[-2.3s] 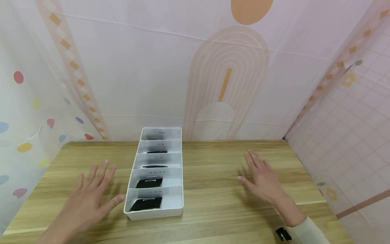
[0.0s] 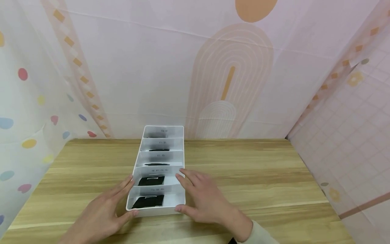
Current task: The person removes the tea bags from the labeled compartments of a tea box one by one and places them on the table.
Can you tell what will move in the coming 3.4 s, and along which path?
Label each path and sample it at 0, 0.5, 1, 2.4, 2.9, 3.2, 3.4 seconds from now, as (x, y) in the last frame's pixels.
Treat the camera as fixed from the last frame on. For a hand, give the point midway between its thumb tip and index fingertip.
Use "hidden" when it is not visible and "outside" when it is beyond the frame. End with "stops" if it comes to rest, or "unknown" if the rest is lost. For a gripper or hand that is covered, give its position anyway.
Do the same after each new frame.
black tea bag with yellow label: (149, 201) (149, 201) (149, 201) (150, 205) (154, 201) (158, 195) (161, 189)
right hand: (167, 189) (150, 200) (145, 206) (146, 207) (152, 194) (156, 187) (160, 181)

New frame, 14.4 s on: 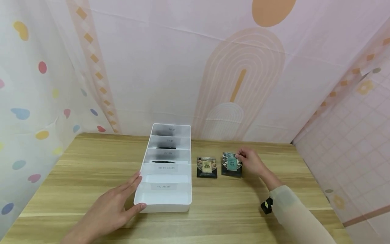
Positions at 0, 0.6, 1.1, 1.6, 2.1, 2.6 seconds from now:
right hand: (227, 156) (225, 160) (227, 157) (226, 151) (218, 148) (205, 149)

